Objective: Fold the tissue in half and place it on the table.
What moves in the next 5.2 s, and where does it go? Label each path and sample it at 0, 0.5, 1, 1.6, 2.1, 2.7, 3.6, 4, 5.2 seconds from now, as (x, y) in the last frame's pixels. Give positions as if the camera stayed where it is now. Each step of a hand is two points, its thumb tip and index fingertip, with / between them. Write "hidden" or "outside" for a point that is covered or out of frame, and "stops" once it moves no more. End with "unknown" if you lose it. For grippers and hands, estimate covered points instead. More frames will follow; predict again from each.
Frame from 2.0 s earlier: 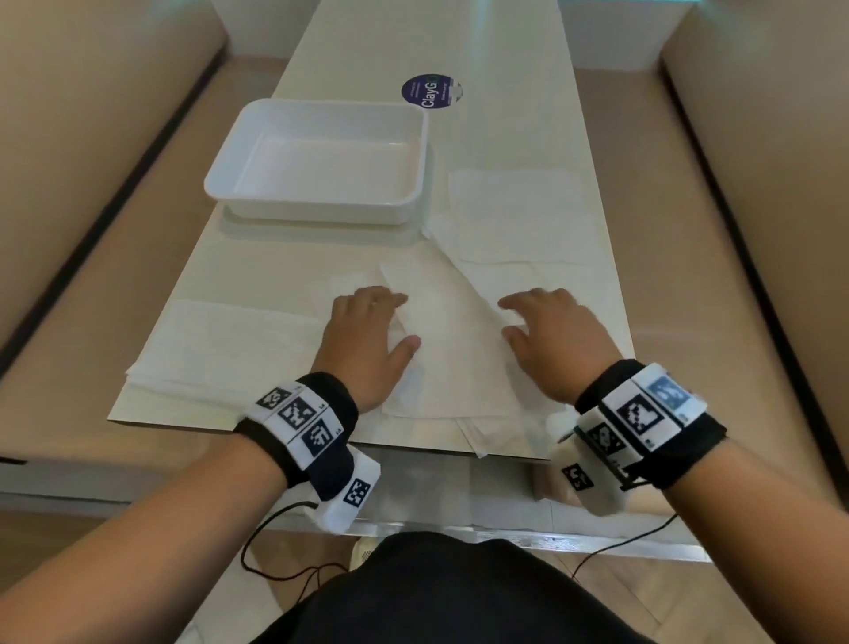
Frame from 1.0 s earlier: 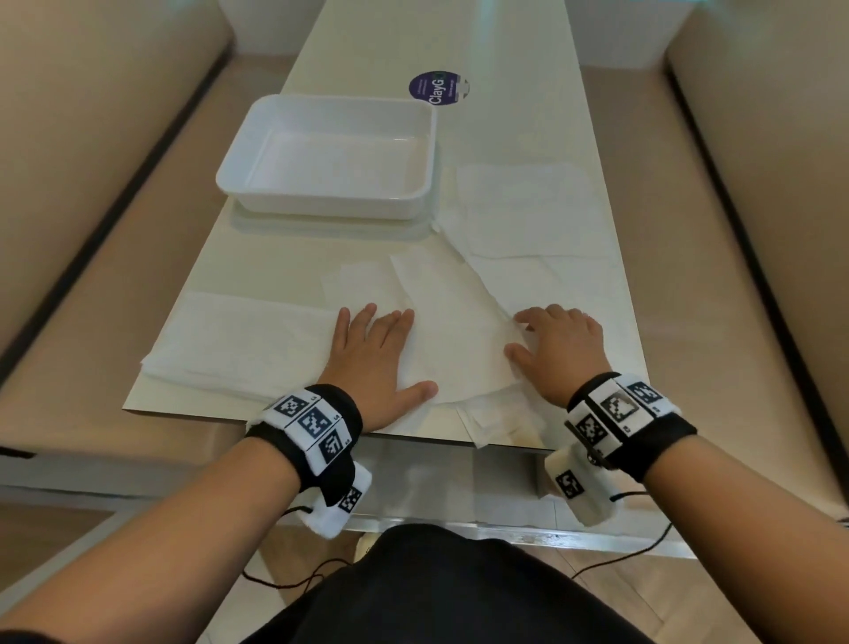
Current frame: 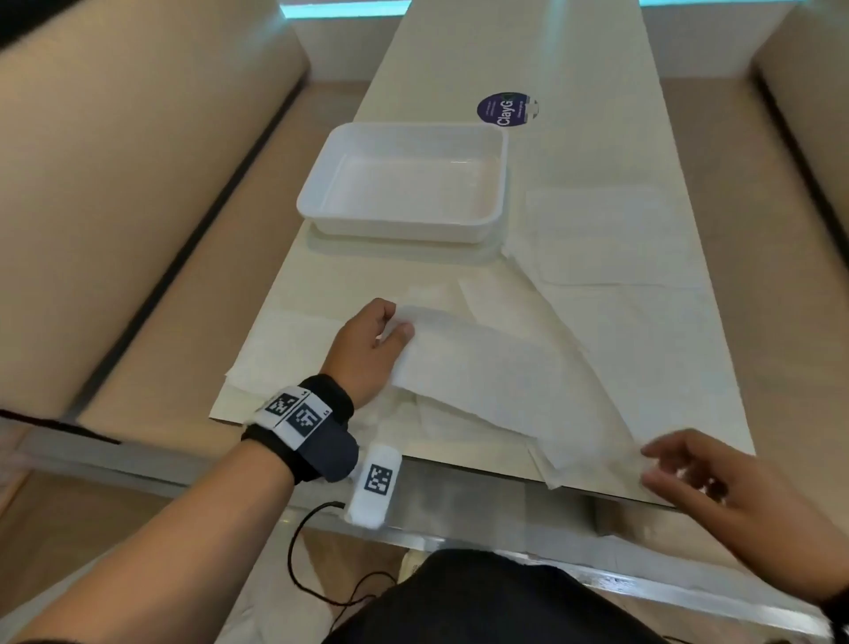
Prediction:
white paper tissue: hidden hidden hidden hidden (647, 365) (630, 381) (557, 365) (527, 360) (526, 367)

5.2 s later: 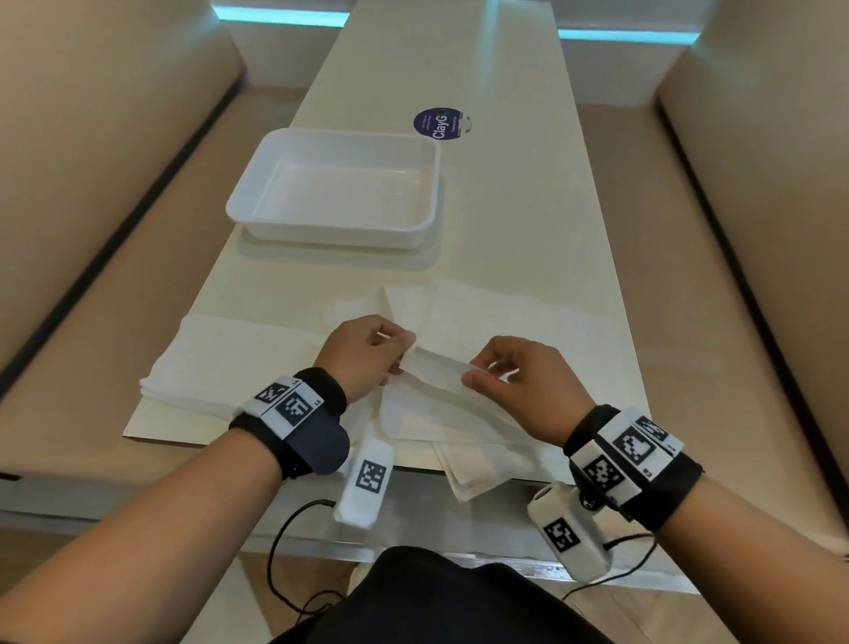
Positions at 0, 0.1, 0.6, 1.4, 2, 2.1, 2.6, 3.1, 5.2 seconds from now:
white paper tissue: (458, 365) (457, 360) (457, 357) (494, 345) (529, 388) (533, 390) (508, 382) (511, 398) hidden
left hand: (409, 333)/(406, 338) (410, 310)/(407, 325) (429, 341)/(414, 297) (450, 354)/(440, 295) (469, 375)/(470, 331) (463, 356)/(461, 346) (454, 340)/(431, 340) (511, 411)/(482, 348) unknown
right hand: (465, 371)/(474, 376) (463, 356)/(476, 365) (438, 417)/(442, 407) (552, 344)/(559, 327) (580, 350)/(582, 354) (585, 352)/(585, 351) (572, 344)/(592, 324) (533, 407)/(536, 351) unknown

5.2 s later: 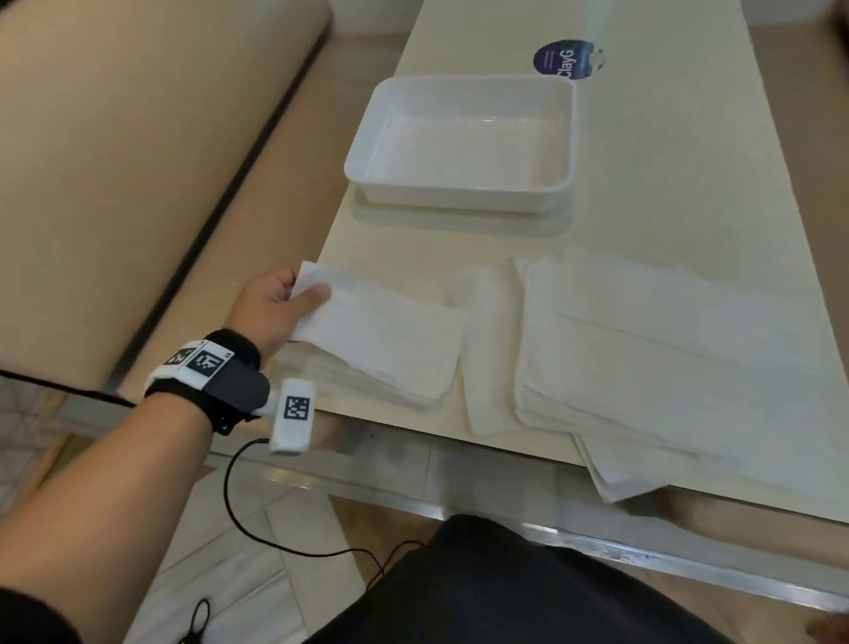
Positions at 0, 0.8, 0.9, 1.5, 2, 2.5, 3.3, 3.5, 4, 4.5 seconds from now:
white paper tissue: (643, 332) (643, 332) (643, 332) (643, 332) (653, 356) (672, 341) (640, 344) (640, 352) (642, 356) (630, 358)

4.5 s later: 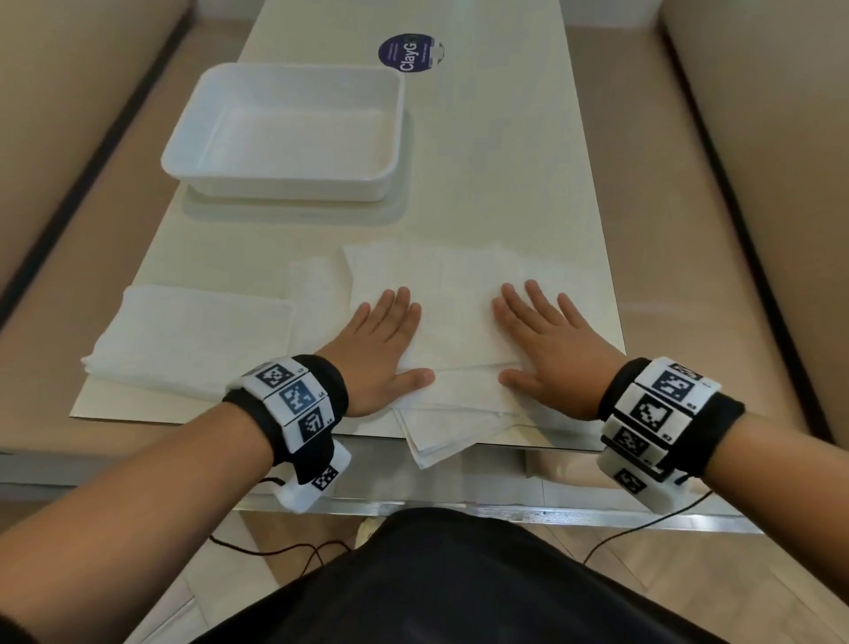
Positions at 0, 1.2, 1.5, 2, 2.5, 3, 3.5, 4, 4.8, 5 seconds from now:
white paper tissue: (459, 332) (456, 329) (467, 342) (460, 339) (391, 340) (301, 340) (181, 340) stops
white paper tissue: hidden hidden hidden hidden (516, 324) (516, 324) (516, 324) (516, 324) (489, 330) (463, 335)
left hand: (429, 371)/(415, 304) (446, 335)/(456, 325) (412, 339)/(417, 331) (402, 333)/(418, 319) unknown
right hand: (499, 369)/(495, 296) (468, 327)/(456, 313) (525, 353)/(517, 333) (545, 343)/(540, 326) unknown

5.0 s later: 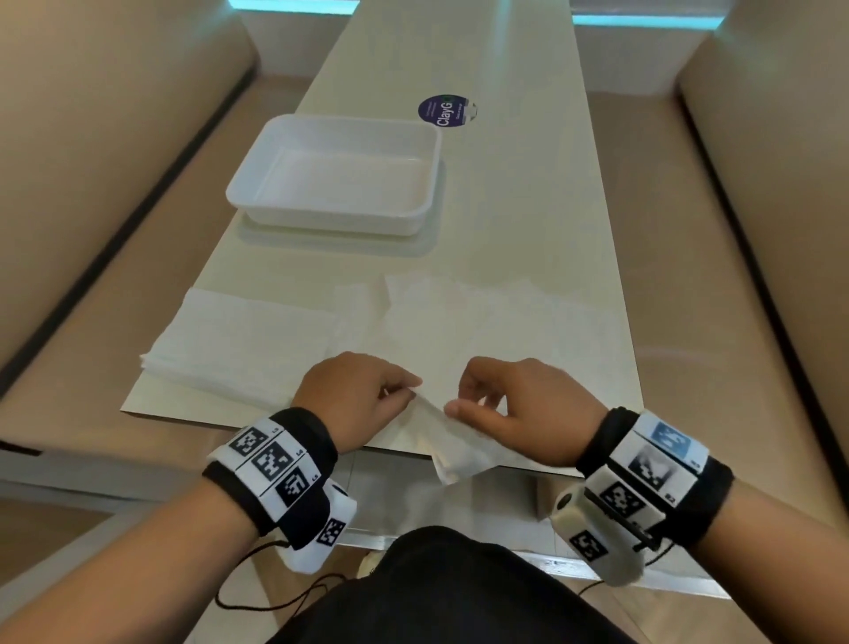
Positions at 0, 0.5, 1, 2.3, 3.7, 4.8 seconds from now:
white paper tissue: (484, 361) (459, 357) (467, 349) (468, 341) (477, 393) (484, 392)
left hand: (414, 383)/(424, 376) (405, 368)/(396, 397) (394, 348)/(363, 324) (390, 321)/(388, 306) (450, 402)/(434, 342) (442, 395)/(427, 321)
right hand: (448, 402)/(460, 400) (473, 336)/(489, 316) (529, 332)/(542, 336) (536, 319)/(533, 302) (507, 412)/(525, 354) (529, 374)/(535, 370)

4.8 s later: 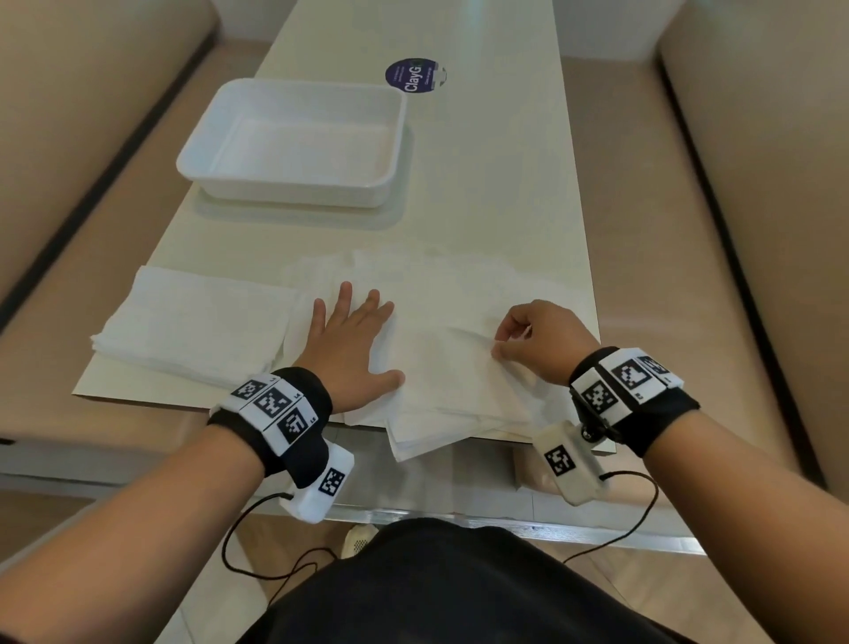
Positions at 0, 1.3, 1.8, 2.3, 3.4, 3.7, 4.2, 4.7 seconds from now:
white paper tissue: (448, 365) hidden hidden (185, 316) stops
white paper tissue: hidden (454, 341) (454, 341) (454, 341) (454, 326) (447, 343) (487, 305) (489, 303)

